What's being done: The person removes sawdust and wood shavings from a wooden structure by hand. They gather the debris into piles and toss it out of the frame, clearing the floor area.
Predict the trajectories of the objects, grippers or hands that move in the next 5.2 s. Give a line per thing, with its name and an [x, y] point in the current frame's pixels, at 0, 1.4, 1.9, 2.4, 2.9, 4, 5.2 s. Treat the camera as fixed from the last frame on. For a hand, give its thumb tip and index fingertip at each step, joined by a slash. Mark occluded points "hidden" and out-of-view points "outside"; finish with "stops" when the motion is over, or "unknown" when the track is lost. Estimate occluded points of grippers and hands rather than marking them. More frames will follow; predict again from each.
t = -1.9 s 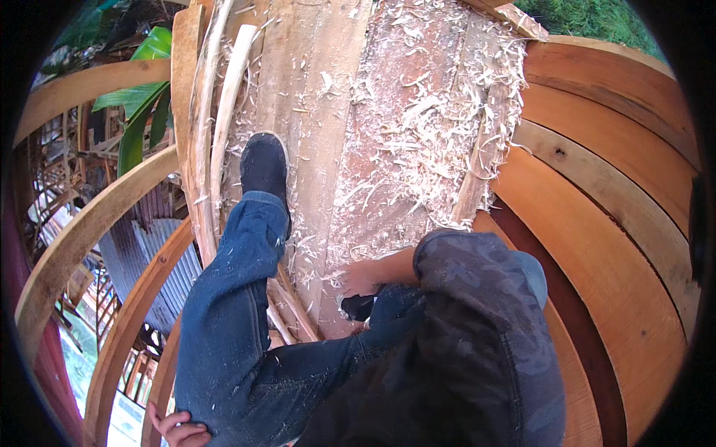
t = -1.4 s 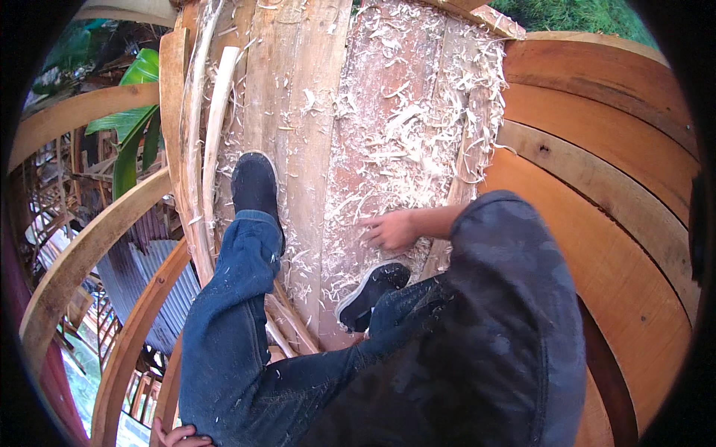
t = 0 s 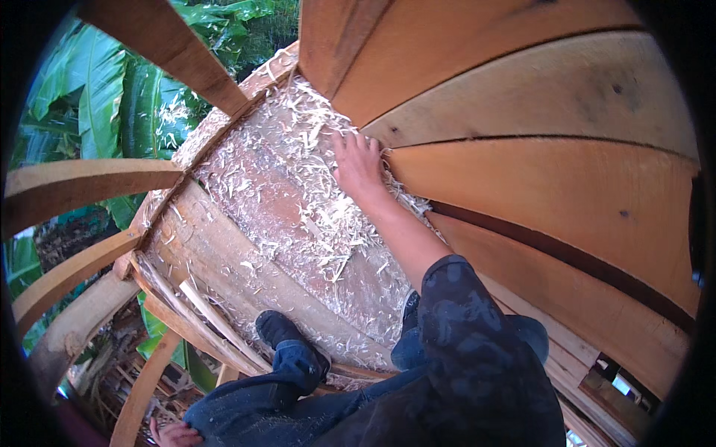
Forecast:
wood offcut with bark: hidden [530, 220] [533, 211] [537, 216] [526, 217] [539, 230] [506, 227]
large bunch of wood shavings: [336, 218] [336, 218] [336, 218] [336, 218] [336, 218] [336, 218] [350, 207]
thin pale wood strip: hidden [449, 271] [496, 289] [498, 280] [448, 261] stops
left hand: outside/[189, 436] [449, 292]/[454, 282] [402, 256]/[405, 254] [442, 272]/[443, 270] [445, 283]/[445, 281] [407, 267]/[409, 255] [369, 149]/[360, 140]
right hand: [340, 169]/[338, 133] [520, 287]/[584, 210] [517, 277]/[581, 207] [514, 279]/[582, 212] [507, 277]/[569, 210] [511, 272]/[567, 205] [490, 279]/[524, 209]

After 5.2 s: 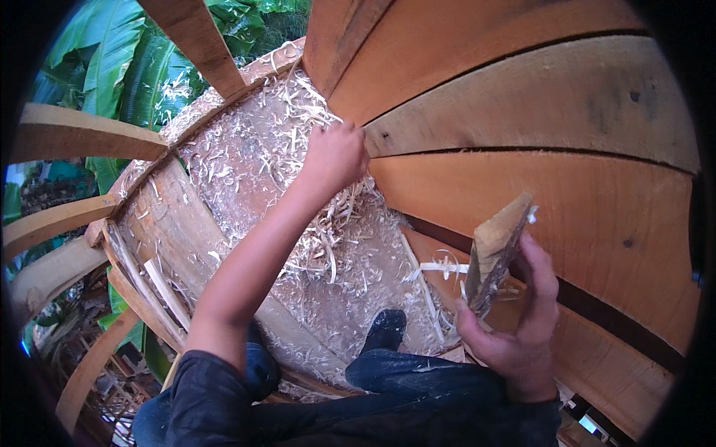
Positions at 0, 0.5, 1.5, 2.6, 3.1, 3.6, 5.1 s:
wood offcut with bark: [497, 253] [509, 255] [382, 192] [345, 209] stops
large bunch of wood shavings: [330, 212] [325, 216] [261, 206] [262, 204] [262, 225] [263, 259] [155, 53]
left hand: [360, 154]/[352, 143] [318, 175]/[310, 155] [301, 260]/[320, 246] [246, 270]/[253, 224] [193, 398]/[171, 354] [221, 410]/[201, 365] [243, 423]/[224, 373]
right hand: [470, 309]/[521, 234] [479, 308]/[535, 237] [389, 233]/[397, 166] [292, 245]/[289, 239] [269, 258]/[249, 203] [288, 258]/[265, 242] [145, 88]/[193, 47]

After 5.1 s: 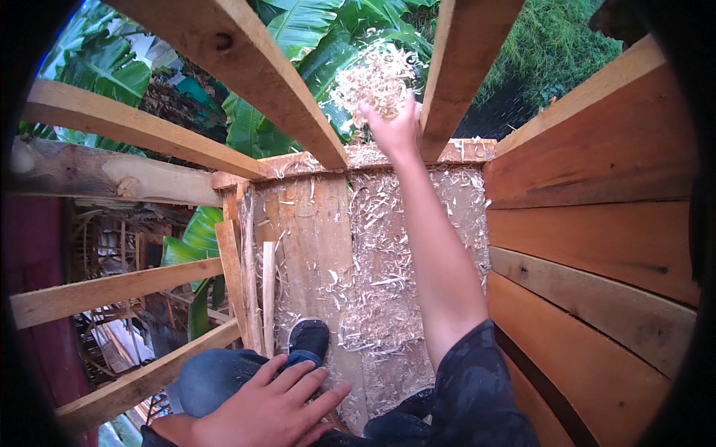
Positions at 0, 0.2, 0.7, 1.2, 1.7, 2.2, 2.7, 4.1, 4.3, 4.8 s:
large bunch of wood shavings: [375, 80] [369, 113] hidden hidden hidden hidden hidden hidden hidden hidden
small handful of wood shavings: hidden hidden [395, 274] [395, 274] [417, 324] [409, 336] [378, 194] hidden hidden hidden
left hand: [329, 426]/[344, 386] [330, 432]/[345, 391] [330, 446]/[346, 406] outside/[313, 437] outside unknown
right hand: [359, 109]/[407, 98] [370, 194]/[377, 177] [395, 208]/[414, 178] [334, 352]/[331, 321] [415, 313]/[410, 305] [409, 352]/[401, 340] [361, 197]/[374, 189] [352, 324]/[350, 288] [375, 374]/[365, 349] [404, 356]/[395, 355]

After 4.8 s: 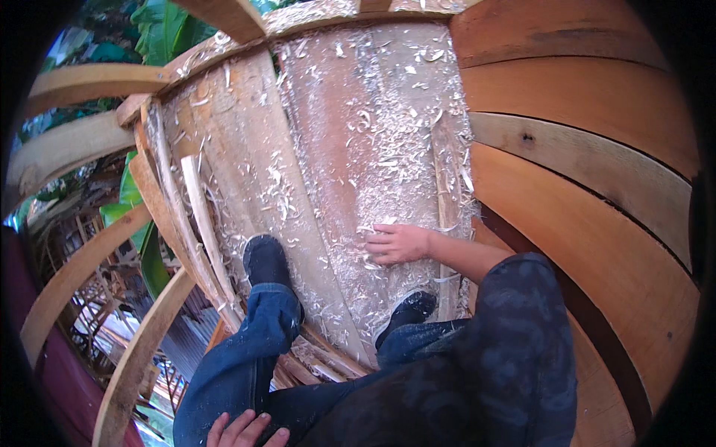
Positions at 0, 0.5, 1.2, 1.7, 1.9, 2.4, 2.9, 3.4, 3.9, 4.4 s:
left hand: outside/[282, 430] outside/[280, 408] [303, 382]/[335, 310] unknown
right hand: [386, 257]/[375, 257] [376, 157]/[382, 133] [397, 255]/[392, 246] [437, 175]/[467, 167] [441, 163]/[463, 161] [445, 151]/[452, 154] [464, 136]/[467, 143] [453, 36]/[458, 39] [355, 195]/[369, 160] [423, 227]/[449, 205]

